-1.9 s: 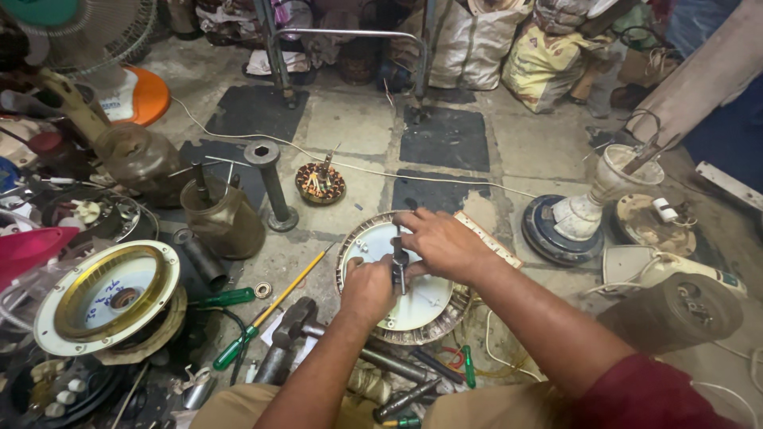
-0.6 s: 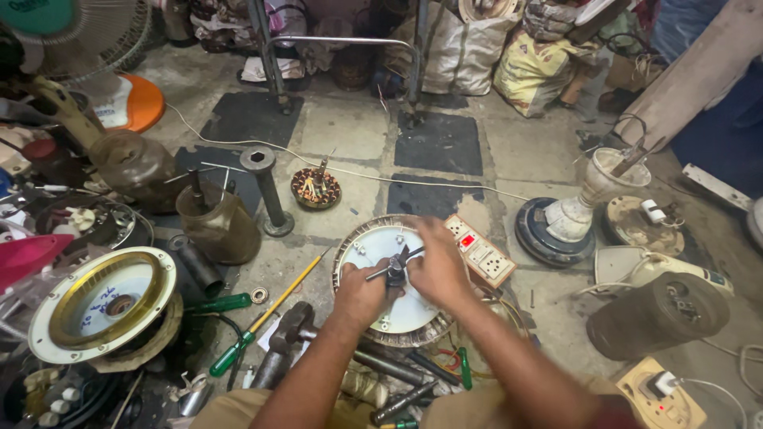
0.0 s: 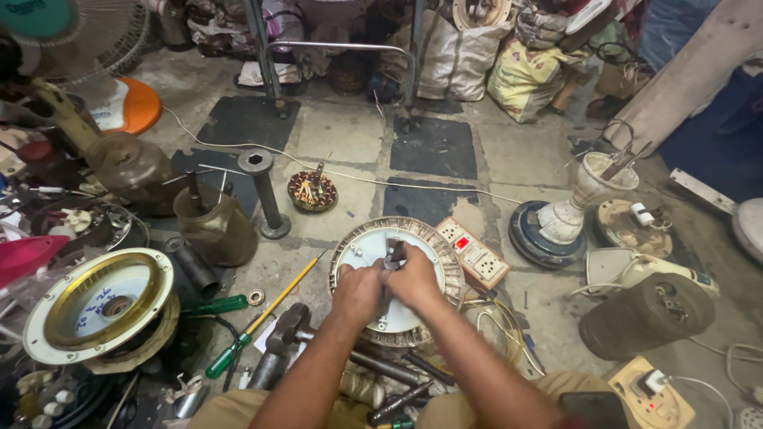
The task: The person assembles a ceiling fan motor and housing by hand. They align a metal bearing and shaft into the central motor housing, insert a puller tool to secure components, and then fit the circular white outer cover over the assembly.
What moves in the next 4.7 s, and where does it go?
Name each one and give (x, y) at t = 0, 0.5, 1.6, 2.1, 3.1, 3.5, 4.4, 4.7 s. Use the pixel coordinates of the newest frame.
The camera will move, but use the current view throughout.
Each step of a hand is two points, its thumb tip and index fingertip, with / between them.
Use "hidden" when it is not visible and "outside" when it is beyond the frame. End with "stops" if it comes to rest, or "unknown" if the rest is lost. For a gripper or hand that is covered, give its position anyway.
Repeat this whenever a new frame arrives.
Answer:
right hand: (386, 273)/(390, 248) (430, 277)/(446, 251) (419, 266)/(419, 255) (395, 272)/(398, 241) (409, 248)/(390, 246) (406, 251)/(397, 237) (385, 272)/(397, 252) (384, 270)/(398, 252)

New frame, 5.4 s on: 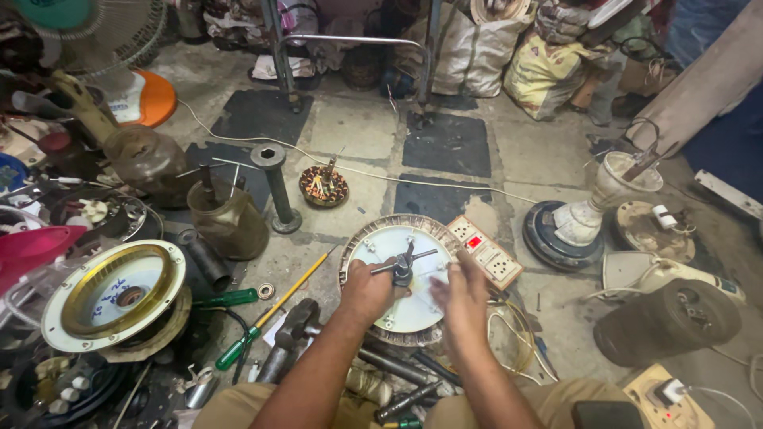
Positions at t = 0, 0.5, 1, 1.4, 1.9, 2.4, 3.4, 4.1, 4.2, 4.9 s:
round white fan cover: (402, 280) (402, 283) (402, 282) (402, 279) (403, 280) (404, 280) (408, 283) (420, 305) stops
metal T-handle bearing puller: (402, 266) (402, 265) (404, 265) (405, 264) (404, 263) (405, 262) (406, 271) (427, 291) (427, 295) (445, 298)
left hand: (405, 295)/(396, 271) (398, 294)/(395, 277) (402, 292)/(394, 275) (395, 285)/(393, 270) (408, 296)/(395, 273) (402, 289)/(394, 275) (405, 296)/(393, 286) (406, 300)/(414, 285) (409, 310)/(412, 282) (404, 326)/(387, 282)
right hand: (452, 266)/(455, 252) (429, 251)/(409, 253) (418, 244)/(408, 238) (389, 275)/(404, 255) (408, 278)/(398, 245) (404, 272)/(408, 245) (389, 267)/(386, 252) (425, 289)/(417, 257) (424, 287)/(417, 258) (463, 275)/(457, 269)

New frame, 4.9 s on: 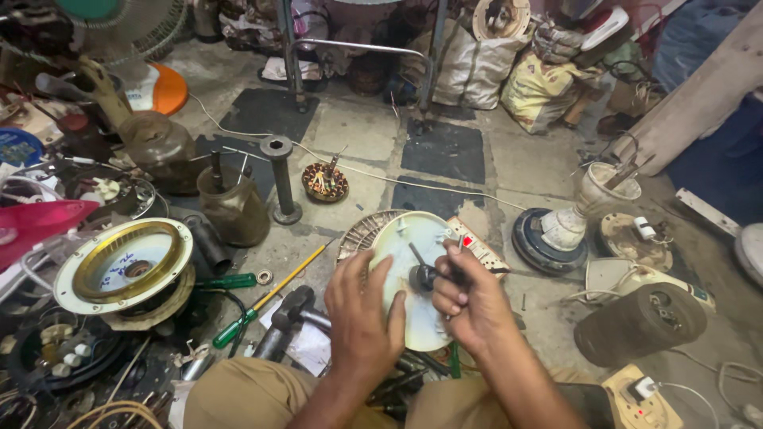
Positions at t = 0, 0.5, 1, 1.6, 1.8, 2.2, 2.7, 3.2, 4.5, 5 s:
round white fan cover: (417, 281) (407, 321) (426, 345) (400, 232) (416, 245) (429, 258) (416, 265) (413, 270) (386, 266) (398, 266)
metal T-handle bearing puller: (438, 275) (419, 305) (420, 359) (365, 213) (374, 222) (392, 240) (372, 263) (388, 287) (389, 254) (403, 251)
left hand: (400, 295)/(386, 252) (394, 320)/(419, 283) (394, 354)/(412, 330) (379, 251)/(375, 230) (392, 262)/(382, 233) (417, 279)/(407, 235) (424, 275)/(407, 248) (433, 285)/(414, 247) (410, 271)/(380, 266) (403, 273)/(404, 274)
right hand: (455, 253)/(449, 250) (406, 317)/(400, 300) (418, 378)/(414, 371) (494, 271)/(499, 238) (477, 286)/(472, 246) (445, 305)/(451, 265) (420, 328)/(444, 273) (418, 338)/(421, 316) (455, 313)/(452, 293) (461, 267)/(420, 256)

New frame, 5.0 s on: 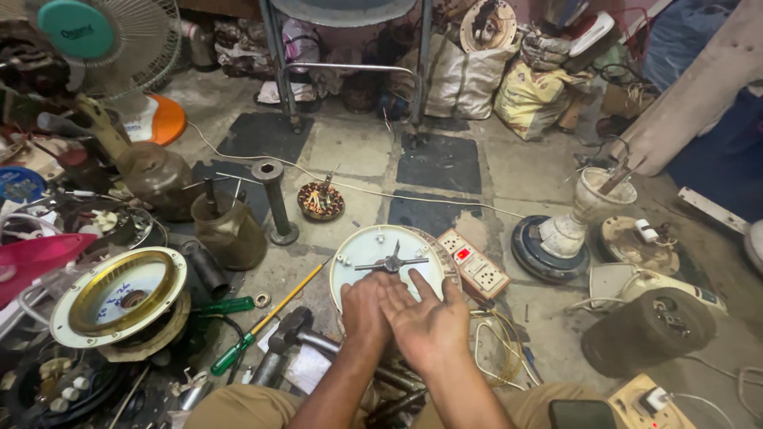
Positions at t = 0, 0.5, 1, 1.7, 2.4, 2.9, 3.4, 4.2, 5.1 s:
round white fan cover: (387, 280) (395, 276) (399, 291) (407, 295) (413, 278) (407, 275) (402, 281) (407, 287) (456, 399)
metal T-handle bearing puller: (392, 265) (394, 277) (409, 289) (428, 293) (427, 296) (421, 297) (419, 298) (427, 293) (477, 409)
left hand: (393, 288)/(394, 289) (385, 296)/(382, 270) (394, 302)/(386, 253) (387, 302)/(389, 270) (393, 296)/(390, 255) (397, 306)/(392, 273) (399, 314)/(385, 281) (390, 315)/(408, 252) outside/(455, 372)
right hand: (449, 280)/(409, 269) (440, 286)/(413, 279) (455, 291)/(424, 288) (466, 286)/(429, 277) (471, 286)/(437, 288) (468, 281)/(435, 298) (458, 270)/(431, 303) (465, 273)/(427, 285) (500, 374)/(473, 408)

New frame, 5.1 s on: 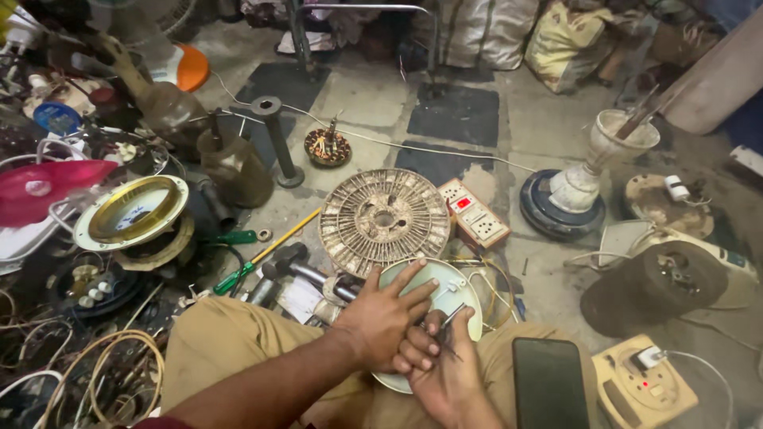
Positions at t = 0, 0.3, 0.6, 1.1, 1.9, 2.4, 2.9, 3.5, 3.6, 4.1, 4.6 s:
round white fan cover: (423, 324) (425, 306) (419, 279) (414, 348) (406, 326) (419, 344) (387, 219) (400, 230) (404, 231) (392, 232) (390, 319)
metal T-handle bearing puller: (439, 331) (426, 315) (429, 288) (446, 353) (431, 326) (444, 349) (392, 204) (374, 197) (375, 199) (409, 252) (415, 332)
left hand: (405, 363)/(426, 301) (411, 358)/(429, 286) (396, 306)/(426, 248) (395, 367)/(418, 331) (399, 351)/(416, 321) (394, 364)/(416, 351) (382, 237)/(379, 211) (384, 239)/(389, 219) (387, 240)/(393, 210) (374, 240)/(402, 207) (376, 298)/(395, 278)
right hand: (467, 304)/(434, 329) (443, 278)/(414, 316) (467, 269)/(431, 284) (472, 328)/(442, 342) (462, 299)/(429, 323) (461, 328)/(434, 357) (495, 248)/(472, 236) (607, 266)/(587, 251) (618, 267)/(597, 254) (487, 279)/(469, 257) (447, 318)/(420, 322)

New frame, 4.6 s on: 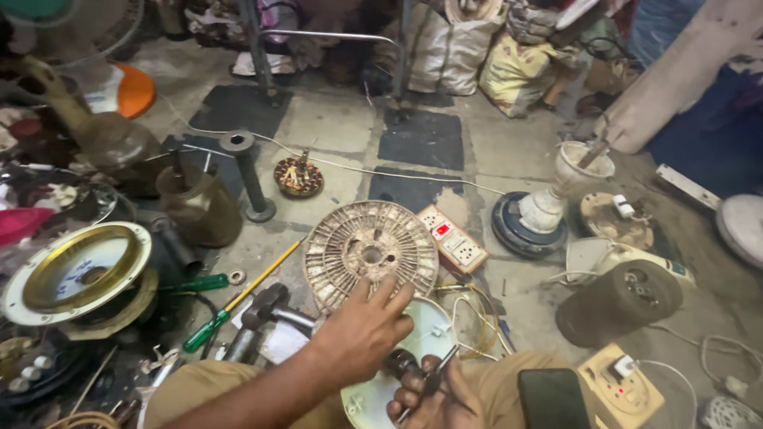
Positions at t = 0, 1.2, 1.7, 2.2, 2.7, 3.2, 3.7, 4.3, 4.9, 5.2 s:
round white fan cover: (398, 369) (414, 404) (398, 337) (384, 340) (392, 356) (404, 420) (457, 413) (438, 412) (433, 427) (436, 428)
metal T-handle bearing puller: (423, 379) (431, 416) (430, 328) (417, 342) (415, 350) (427, 424) outside (464, 422) outside outside
left hand: (380, 348)/(398, 324) (401, 409)/(406, 385) (386, 333)/(399, 301) (376, 348)/(393, 303) (382, 359)/(400, 323) outside/(433, 409) outside/(438, 407) (420, 390)/(438, 373) (437, 427)/(443, 382) (439, 425)/(431, 393)
right hand: (454, 359)/(428, 367) (432, 390)/(424, 411) (496, 362)/(495, 322) (450, 371)/(472, 317) (453, 341)/(414, 311) (445, 415)/outside outside (500, 391)/(476, 403) (508, 418)/outside outside

